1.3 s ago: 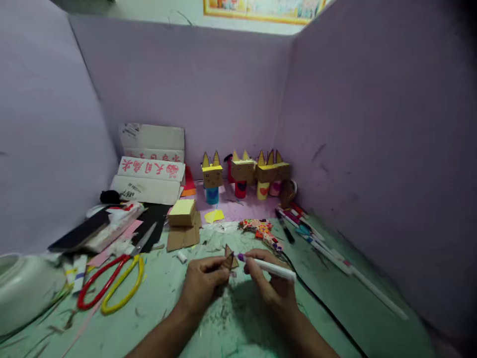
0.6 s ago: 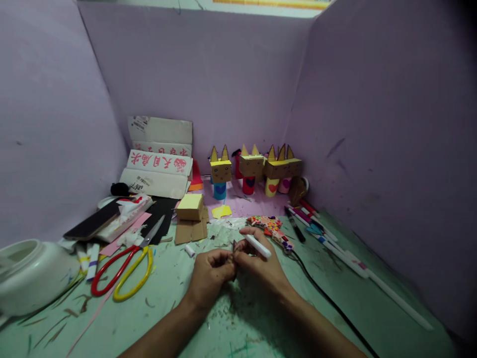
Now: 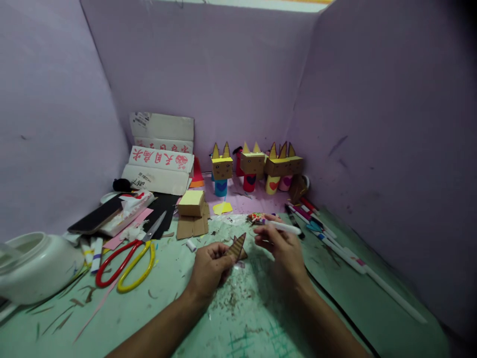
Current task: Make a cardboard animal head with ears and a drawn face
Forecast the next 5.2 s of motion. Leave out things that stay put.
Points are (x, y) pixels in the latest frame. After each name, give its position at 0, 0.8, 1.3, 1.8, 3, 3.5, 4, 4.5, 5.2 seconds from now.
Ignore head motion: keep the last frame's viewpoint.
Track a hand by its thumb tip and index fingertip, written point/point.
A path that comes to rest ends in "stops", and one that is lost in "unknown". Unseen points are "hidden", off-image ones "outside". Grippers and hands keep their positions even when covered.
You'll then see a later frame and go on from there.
white marker with purple tip: (280, 227) (277, 254) (279, 253) (279, 253) (103, 256) (52, 282) (159, 211) (275, 196) (256, 206)
striped cardboard triangle ear: (237, 247) (235, 247) (236, 248) (236, 249) hidden (239, 253) (232, 250) (225, 247) hidden
yellow cardboard animal with green heart and spots: hidden hidden hidden hidden outside outside (93, 250) (252, 205) (237, 230)
right hand: (262, 225)/(263, 218) (259, 250)/(255, 242) (261, 247)/(256, 242) (263, 248)/(258, 244) (100, 276)/(70, 250) (66, 301)/(8, 287) (152, 226)/(137, 205) (259, 205)/(262, 184) (252, 218)/(246, 200)

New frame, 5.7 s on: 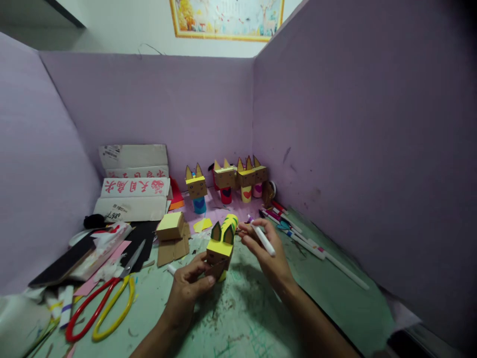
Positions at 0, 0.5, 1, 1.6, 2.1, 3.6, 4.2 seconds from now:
white marker with purple tip: (262, 238) (255, 256) (276, 243) (275, 251) (268, 258) (258, 228) (256, 231)
yellow cardboard animal with green heart and spots: (221, 248) (224, 250) (241, 240) (239, 248) (231, 256) (229, 232) (227, 233)
left hand: (214, 278)/(215, 278) (214, 281)/(213, 286) (215, 275)/(213, 279) (214, 273)/(211, 279) (214, 271)/(211, 276) stops
right hand: (242, 237)/(251, 225) (235, 261)/(245, 238) (261, 257)/(265, 233) (262, 268)/(266, 241) (253, 273)/(258, 252) (240, 226)/(251, 220) (238, 229)/(249, 224)

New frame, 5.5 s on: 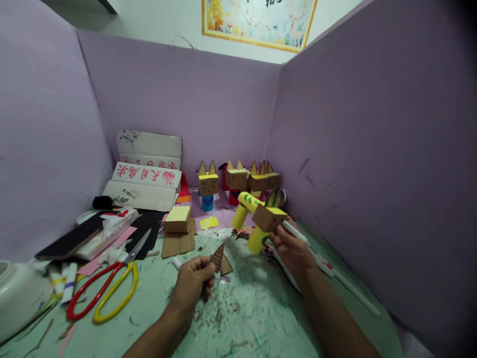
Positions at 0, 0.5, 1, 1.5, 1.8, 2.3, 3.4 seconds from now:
white marker with purple tip: (294, 231) (326, 217) (290, 204) (296, 210) (298, 211) (295, 215) (240, 249)
yellow cardboard animal with green heart and spots: (260, 220) (289, 211) (267, 203) (271, 210) (273, 211) (271, 215) (270, 215)
right hand: (277, 224)/(281, 217) (306, 217)/(313, 208) (277, 208)/(284, 199) (282, 213)/(288, 205) (285, 214)/(290, 205) (280, 222)/(283, 210) (226, 262)/(231, 244)

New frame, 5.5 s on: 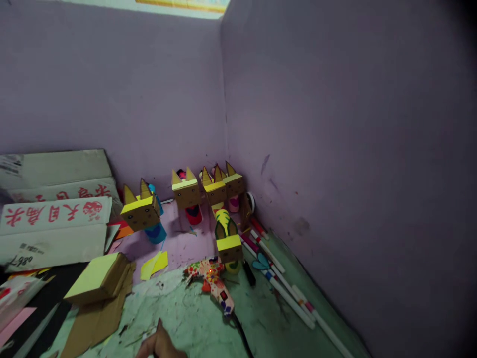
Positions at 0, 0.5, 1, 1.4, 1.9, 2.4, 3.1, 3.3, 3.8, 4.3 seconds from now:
white marker with purple tip: hidden outside outside (157, 357) outside (162, 352) (175, 334) outside outside (173, 351)

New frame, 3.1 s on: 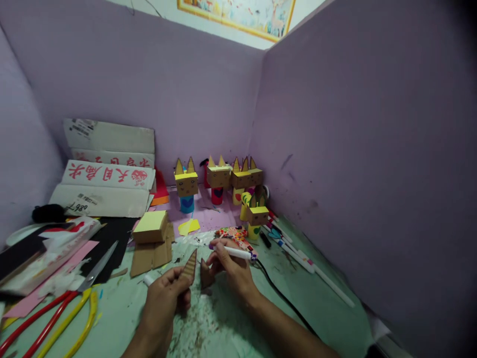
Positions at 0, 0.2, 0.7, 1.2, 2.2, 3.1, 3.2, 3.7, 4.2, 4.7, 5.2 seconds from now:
white marker with purple tip: (233, 252) (230, 260) (224, 268) (233, 260) (230, 260) (222, 271) (224, 269) (230, 260) (224, 270) (227, 266) (219, 274)
right hand: (216, 244)/(211, 247) (216, 254)/(206, 261) (203, 266)/(202, 268) (213, 257)/(213, 263) (210, 256)/(210, 261) (202, 268)/(201, 275) (203, 266)/(202, 272) (210, 255)/(210, 261) (203, 268)/(201, 275) (205, 263)/(205, 270) (199, 273)/(197, 281)

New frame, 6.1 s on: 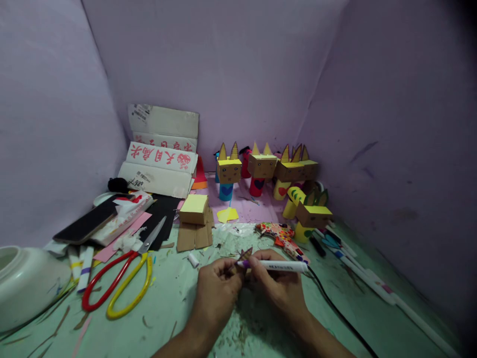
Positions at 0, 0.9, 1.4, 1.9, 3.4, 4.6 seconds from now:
white marker with purple tip: (274, 266) (274, 266) (276, 265) (286, 254) (279, 254) (277, 253)
striped cardboard triangle ear: (244, 260) (242, 259) (242, 259) (235, 257) (238, 267) (239, 265)
left hand: (249, 272)/(247, 272) (248, 270)/(245, 267) (247, 269)/(245, 267) (243, 269)/(237, 267) (244, 269)/(240, 263) (249, 266)/(240, 260)
right hand: (249, 259)/(247, 267) (249, 261)/(247, 269) (249, 258)/(247, 267) (260, 245)/(259, 238) (259, 246)/(257, 255) (260, 251)/(260, 260)

